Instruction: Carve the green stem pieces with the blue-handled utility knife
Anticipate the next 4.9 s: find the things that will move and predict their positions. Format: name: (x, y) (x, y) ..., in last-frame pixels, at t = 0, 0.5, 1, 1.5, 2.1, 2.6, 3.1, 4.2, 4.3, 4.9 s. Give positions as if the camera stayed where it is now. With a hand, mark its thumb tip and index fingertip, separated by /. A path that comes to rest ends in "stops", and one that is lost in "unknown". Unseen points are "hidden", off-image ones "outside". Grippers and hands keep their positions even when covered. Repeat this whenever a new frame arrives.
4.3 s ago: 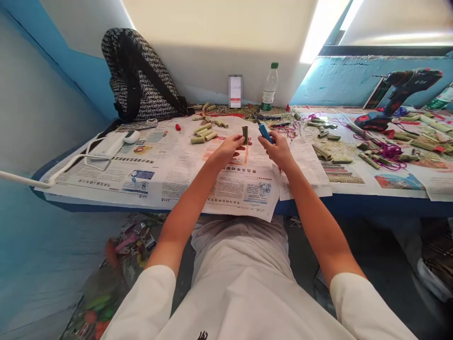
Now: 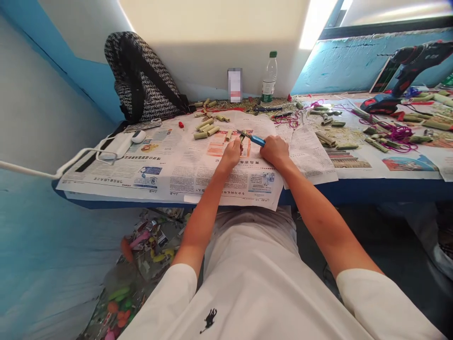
blue-handled utility knife: (257, 141) (258, 136) (255, 140) (254, 142) (254, 142) (254, 145) (253, 145) (253, 148) stops
right hand: (265, 147)/(264, 146) (264, 144)/(263, 144) (249, 142)/(257, 146) (252, 145)/(257, 148) (256, 147)/(258, 149) (256, 149)/(257, 150) (253, 149)/(256, 149) (248, 150)/(252, 153) stops

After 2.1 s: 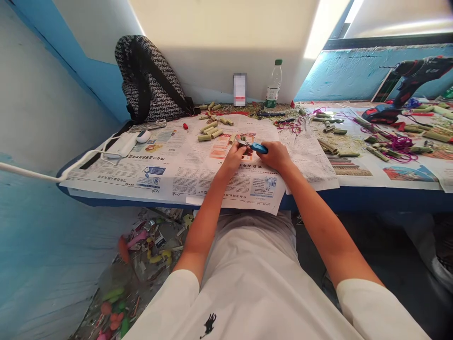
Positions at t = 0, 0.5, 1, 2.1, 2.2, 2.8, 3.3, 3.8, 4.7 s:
left hand: (245, 148)/(247, 148) (246, 148)/(249, 147) (249, 145)/(248, 146) (251, 151)/(246, 156) (251, 150)/(244, 158) (249, 149)/(242, 155) (250, 146)/(244, 150) (249, 148)/(245, 146) (249, 149)/(243, 156)

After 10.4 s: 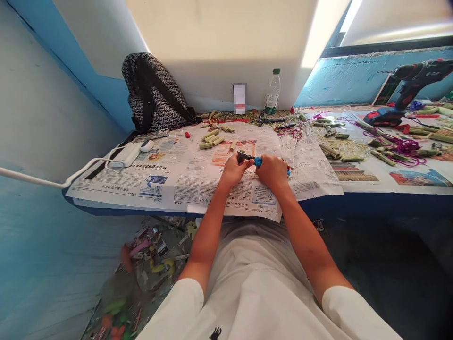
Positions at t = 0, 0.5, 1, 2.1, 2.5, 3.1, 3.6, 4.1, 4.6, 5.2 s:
left hand: (258, 158)/(244, 163) (256, 154)/(244, 163) (244, 152)/(244, 158) (252, 155)/(244, 161) (253, 155)/(244, 162) (255, 154)/(244, 161) (258, 157)/(245, 163) (258, 157)/(244, 165) (257, 157)/(244, 164) (242, 152)/(240, 156)

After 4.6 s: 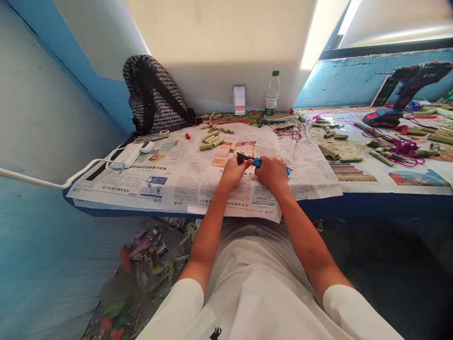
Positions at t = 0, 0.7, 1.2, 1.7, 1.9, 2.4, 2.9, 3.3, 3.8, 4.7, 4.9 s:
left hand: (257, 158)/(244, 165) (242, 153)/(240, 157) (245, 159)/(246, 159) unknown

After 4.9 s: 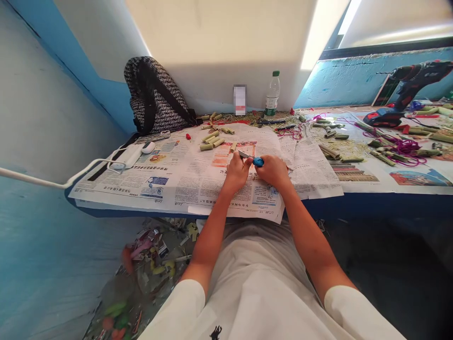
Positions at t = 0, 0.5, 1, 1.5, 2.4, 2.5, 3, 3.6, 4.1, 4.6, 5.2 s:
blue-handled utility knife: (258, 161) (256, 161) (256, 153) (251, 154) (250, 155) (250, 155) (250, 155) (250, 152) (273, 136) (280, 137) (262, 157)
short green stem piece: (241, 157) (243, 155) (242, 138) (238, 145) (239, 145) (239, 145) (238, 145) (237, 145) (226, 142) (235, 149) (246, 159)
left hand: (252, 156)/(245, 161) (251, 155)/(246, 159) (247, 140)/(245, 146) (244, 145)/(244, 148) (244, 146)/(247, 142) (244, 146)/(247, 143) (243, 145)/(244, 149) (244, 144)/(241, 149) (236, 140)/(230, 144) (240, 153)/(239, 149) (260, 162)/(253, 159)
right hand: (257, 165)/(260, 169) (257, 164)/(258, 167) (244, 157)/(251, 161) (246, 159)/(254, 163) (248, 163)/(255, 165) (248, 163)/(255, 164) (248, 162)/(253, 164) (249, 160)/(249, 158) (262, 144)/(269, 148) (271, 135)/(273, 145) (257, 159)/(262, 163)

